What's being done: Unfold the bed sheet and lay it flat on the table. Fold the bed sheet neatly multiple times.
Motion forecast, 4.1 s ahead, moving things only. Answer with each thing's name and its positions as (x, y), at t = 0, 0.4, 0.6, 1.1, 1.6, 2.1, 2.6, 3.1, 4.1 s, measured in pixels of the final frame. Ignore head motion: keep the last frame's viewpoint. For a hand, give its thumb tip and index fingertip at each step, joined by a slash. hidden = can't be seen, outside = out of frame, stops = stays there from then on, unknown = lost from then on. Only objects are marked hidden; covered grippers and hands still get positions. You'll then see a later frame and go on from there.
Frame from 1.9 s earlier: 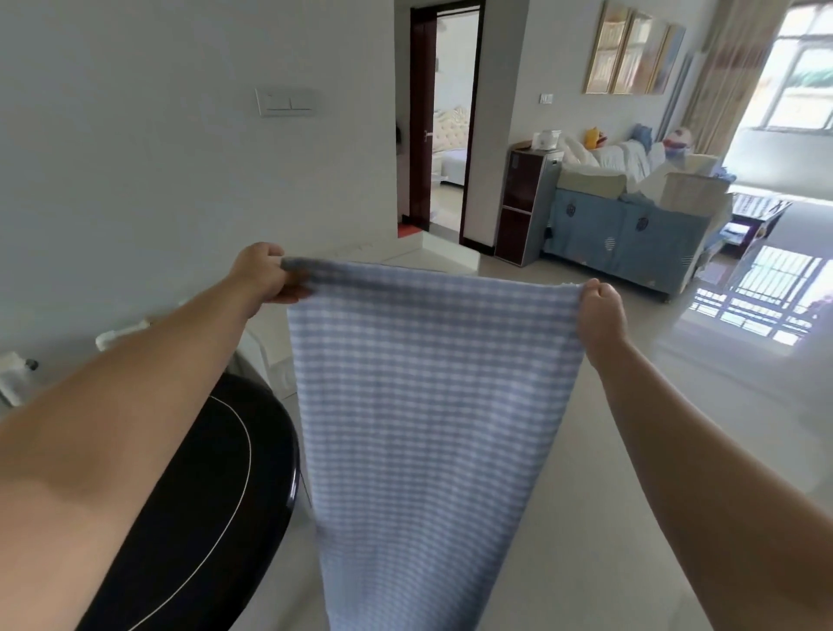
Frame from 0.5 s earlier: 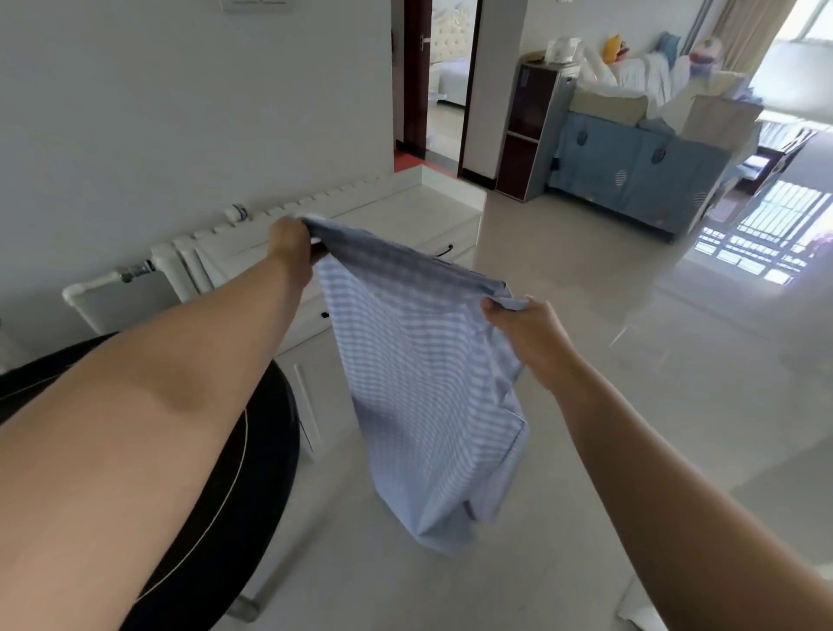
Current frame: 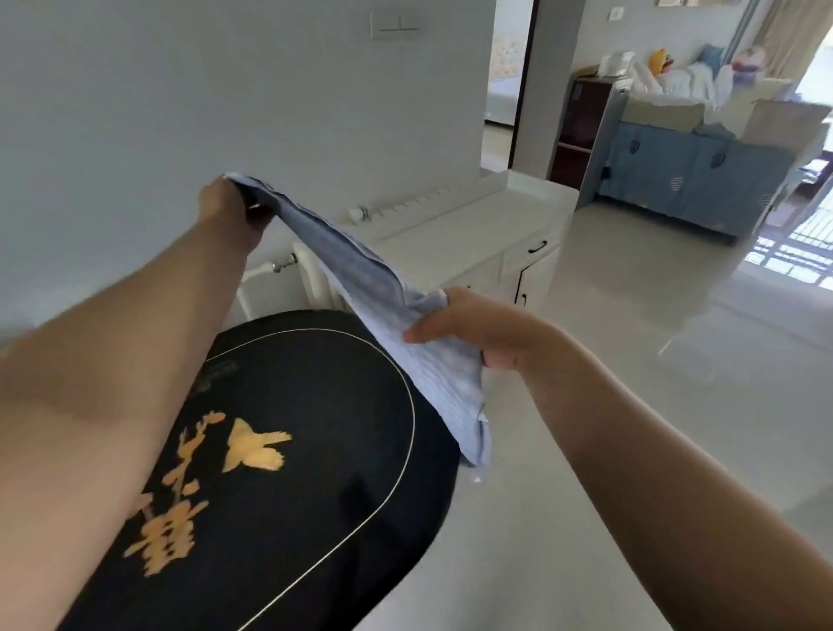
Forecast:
blue checkered bed sheet: (414, 325) (286, 393) (286, 414) (240, 437) (120, 506) (77, 548) (89, 552) (95, 607) (82, 618)
left hand: (240, 179)/(243, 178) (110, 320)/(129, 319) (82, 402)/(90, 404) (36, 418)/(55, 430) outside outside outside outside outside/(131, 607)
right hand: (414, 338)/(405, 326) (277, 432)/(290, 412) (274, 473)/(287, 461) (185, 541)/(209, 519) outside outside outside outside (233, 598)/(244, 560)

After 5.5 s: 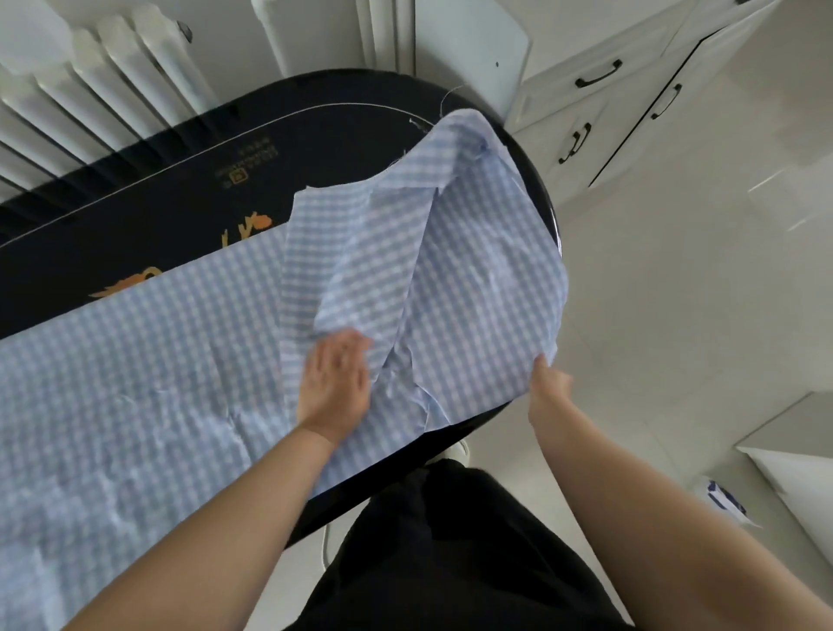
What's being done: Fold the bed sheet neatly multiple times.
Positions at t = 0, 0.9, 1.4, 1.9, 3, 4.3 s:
blue checkered bed sheet: (280, 364) (329, 367) (329, 364) (318, 358) (325, 332) (350, 320)
left hand: (364, 361)/(369, 340) (383, 440)/(342, 422) (435, 436)/(396, 396) (453, 407)/(438, 368) (394, 247)/(340, 231) (369, 234)/(372, 246)
right hand: (540, 356)/(544, 376) (600, 319)/(591, 315) (580, 333)/(584, 339) (511, 347)/(505, 317) (490, 195)/(485, 191) (487, 137)/(475, 150)

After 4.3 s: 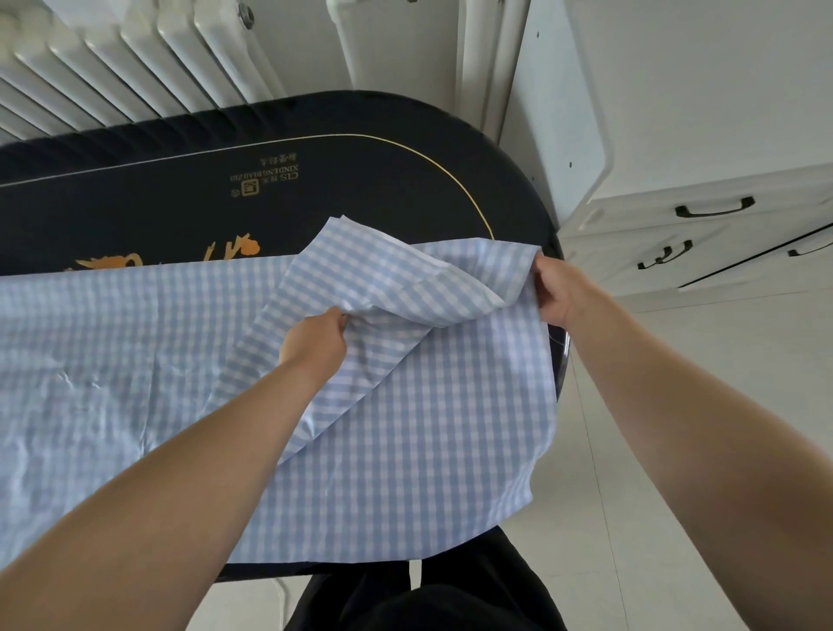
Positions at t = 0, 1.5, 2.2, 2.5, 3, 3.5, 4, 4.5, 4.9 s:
blue checkered bed sheet: (273, 403) (246, 409) (188, 425) (164, 443) (213, 427) (216, 425) (204, 433) (198, 429) (190, 435)
left hand: (331, 319)/(335, 328) (296, 330)/(273, 315) (300, 446)/(316, 415) (353, 590)/(387, 521) (349, 573)/(373, 507) (333, 562)/(347, 501) (314, 556)/(308, 556) (303, 560)/(314, 503) (295, 559)/(314, 506)
right hand: (515, 254)/(498, 261) (542, 264)/(527, 278) (419, 422)/(411, 424) (479, 473)/(465, 465) (459, 537)/(455, 549) (471, 520)/(474, 519) (470, 532)/(468, 525) (399, 522)/(405, 541) (402, 511)/(401, 518)

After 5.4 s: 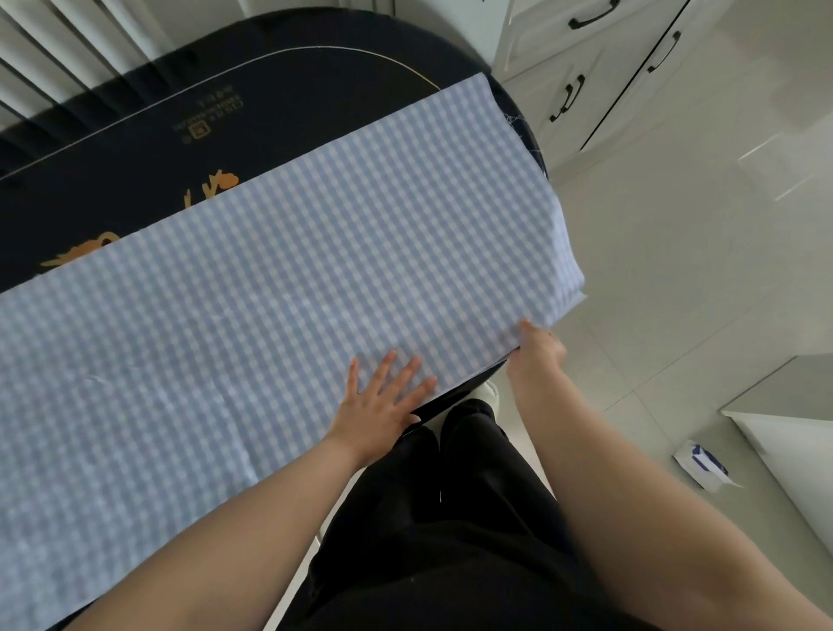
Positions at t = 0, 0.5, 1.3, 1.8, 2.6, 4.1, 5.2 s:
blue checkered bed sheet: (273, 319) (274, 324) (156, 407) (59, 431) outside (4, 469) (80, 389)
left hand: (414, 413)/(426, 370) (399, 427)/(410, 386) (311, 395)/(324, 391) outside/(100, 464) outside outside outside
right hand: (512, 318)/(521, 323) (538, 306)/(531, 335) (371, 303)/(381, 341) (187, 492)/(169, 482) (59, 564)/(61, 521) (37, 553)/(53, 515) (197, 462)/(174, 434)

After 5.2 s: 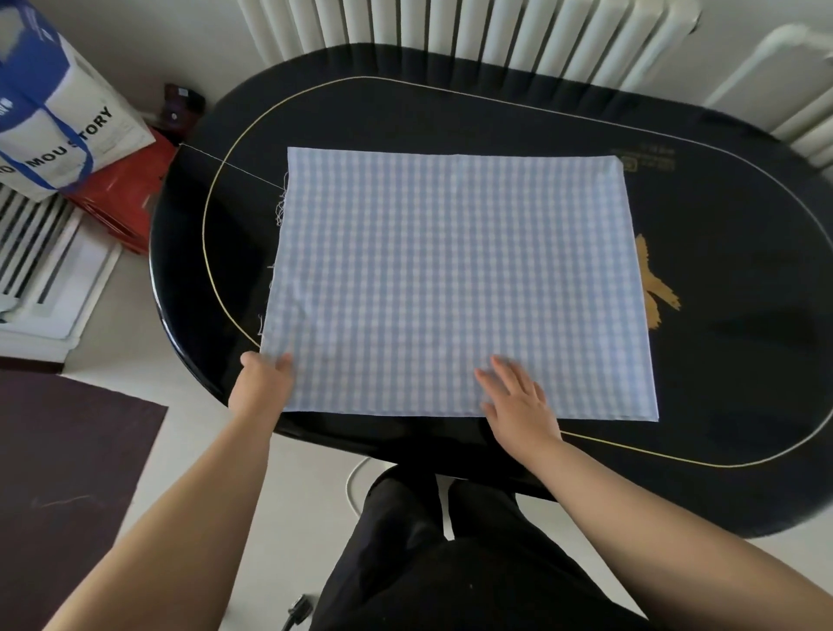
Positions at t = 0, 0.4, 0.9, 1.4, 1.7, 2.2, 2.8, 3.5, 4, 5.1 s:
blue checkered bed sheet: (456, 284) (477, 287) (559, 261) (552, 281) (552, 275) (557, 279) (541, 322) (538, 318) (538, 318) (534, 342)
left hand: (282, 357)/(261, 370) (329, 314)/(329, 322) (622, 312)/(605, 287) (573, 429)/(563, 350) (543, 420)/(545, 365) (491, 363)/(466, 353) (483, 366)/(485, 328) (459, 363)/(466, 336) (447, 370)/(475, 341) (444, 343)/(434, 379)
right hand: (483, 400)/(477, 364) (486, 447)/(474, 400) (611, 342)/(577, 355) (644, 360)/(647, 367) (648, 364)/(650, 372) (645, 379)/(650, 380) (601, 416)/(634, 361) (610, 439)/(601, 388) (593, 438)/(585, 392) (629, 403)/(618, 441)

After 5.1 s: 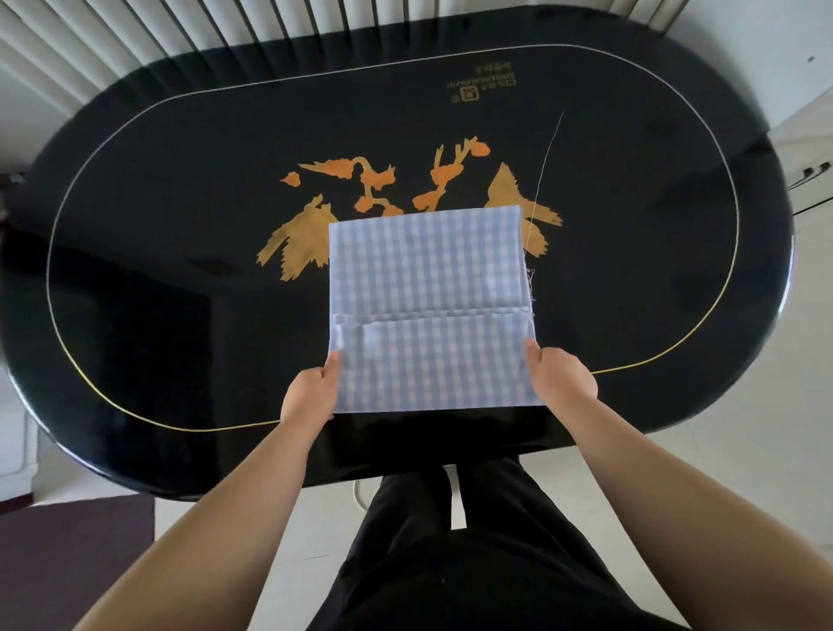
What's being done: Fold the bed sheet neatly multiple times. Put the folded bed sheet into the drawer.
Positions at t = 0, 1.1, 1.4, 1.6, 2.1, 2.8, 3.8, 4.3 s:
blue checkered bed sheet: (429, 312) (432, 305) (432, 304) (431, 303) (430, 336) (441, 318) (451, 365) (443, 417)
left hand: (335, 351)/(340, 389) (346, 338)/(335, 367) (319, 329)/(314, 346) (325, 371)/(345, 312) (305, 369)/(309, 344) (340, 307)/(340, 315) (410, 348)/(402, 297) (469, 370)/(426, 379)
right hand: (535, 338)/(538, 378) (529, 382)/(503, 322) (520, 373)/(504, 316) (512, 361)/(505, 324) (520, 412)/(513, 384) (532, 324)/(547, 326) (558, 410)/(566, 354) (524, 346)/(523, 355)

